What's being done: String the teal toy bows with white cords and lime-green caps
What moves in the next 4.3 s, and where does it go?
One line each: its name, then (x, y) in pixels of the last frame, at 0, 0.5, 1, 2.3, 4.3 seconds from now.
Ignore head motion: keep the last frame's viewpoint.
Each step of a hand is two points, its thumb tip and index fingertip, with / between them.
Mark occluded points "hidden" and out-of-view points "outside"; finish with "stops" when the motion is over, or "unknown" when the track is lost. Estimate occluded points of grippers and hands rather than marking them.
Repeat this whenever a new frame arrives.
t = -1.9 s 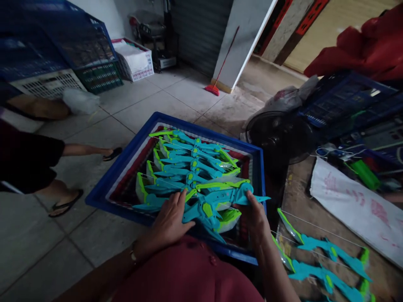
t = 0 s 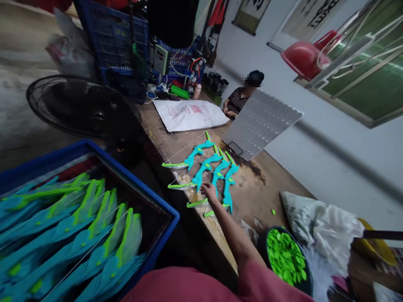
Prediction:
teal and lime toy bow: (197, 151) (182, 143) (147, 124) hidden hidden

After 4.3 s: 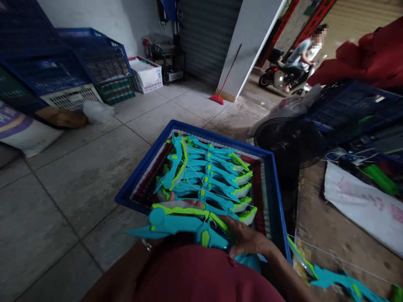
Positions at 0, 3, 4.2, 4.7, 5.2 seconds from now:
teal and lime toy bow: (205, 235) (235, 165) stops
teal and lime toy bow: (354, 289) (369, 215) (213, 182) (204, 184) (215, 213)
left hand: (177, 192)/(193, 202) (284, 219)/(280, 204) (186, 181)/(192, 179) unknown
right hand: (228, 260)/(217, 216) (347, 237)/(346, 227) (309, 220)/(318, 210) (297, 226)/(291, 207) (299, 218)/(286, 202)

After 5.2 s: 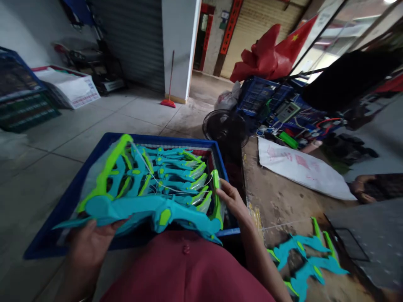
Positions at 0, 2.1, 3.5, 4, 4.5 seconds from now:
teal and lime toy bow: (165, 215) (169, 188) hidden hidden (155, 170)
teal and lime toy bow: (297, 243) hidden (303, 241) (304, 215) (306, 187)
right hand: (217, 190)/(212, 180) (169, 204)/(179, 191) (282, 236)/(287, 236) unknown

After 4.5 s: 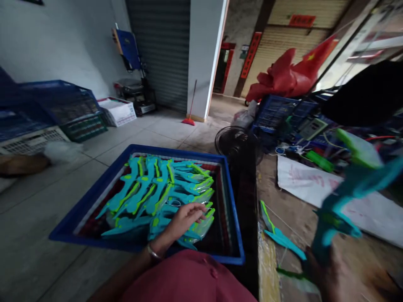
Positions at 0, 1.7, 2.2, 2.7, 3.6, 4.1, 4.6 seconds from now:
teal and lime toy bow: (336, 221) (135, 181) (96, 160) (88, 198) (100, 196) (130, 198) (168, 177)
right hand: (308, 244)/(320, 237) (200, 206)/(205, 196) (201, 212)/(204, 197) (201, 224)/(203, 214) (181, 260)/(179, 230) (182, 260)/(178, 238) (188, 211)/(194, 206)

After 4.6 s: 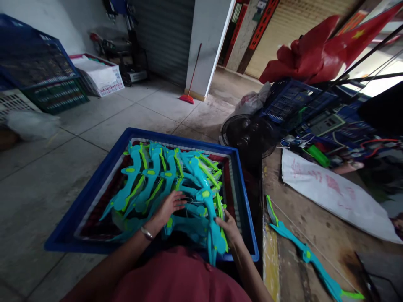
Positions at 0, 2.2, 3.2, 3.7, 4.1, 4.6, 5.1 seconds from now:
teal and lime toy bow: (207, 195) (190, 173) stops
teal and lime toy bow: (307, 255) (308, 193) (225, 181) (214, 194) (217, 205) (210, 211) (209, 217)
left hand: (179, 189)/(183, 192) (312, 239)/(300, 205) (189, 218)/(184, 206) unknown
right hand: (214, 219)/(214, 209) (318, 203)/(317, 192) (222, 189)/(219, 173) (301, 213)/(287, 202) (288, 219)/(280, 204) (270, 223)/(266, 214) (265, 222)/(265, 208)

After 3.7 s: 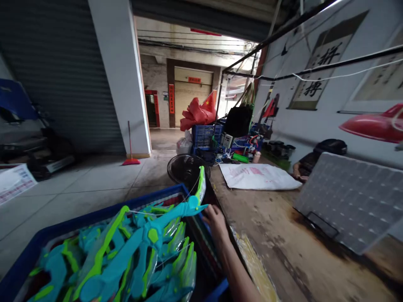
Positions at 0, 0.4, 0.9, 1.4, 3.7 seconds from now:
teal and lime toy bow: (152, 234) (153, 241) (151, 255) (153, 263) (169, 252)
right hand: (211, 203)/(209, 202) (201, 213)/(200, 206) (197, 225)/(196, 220) (196, 227)/(197, 217) unknown

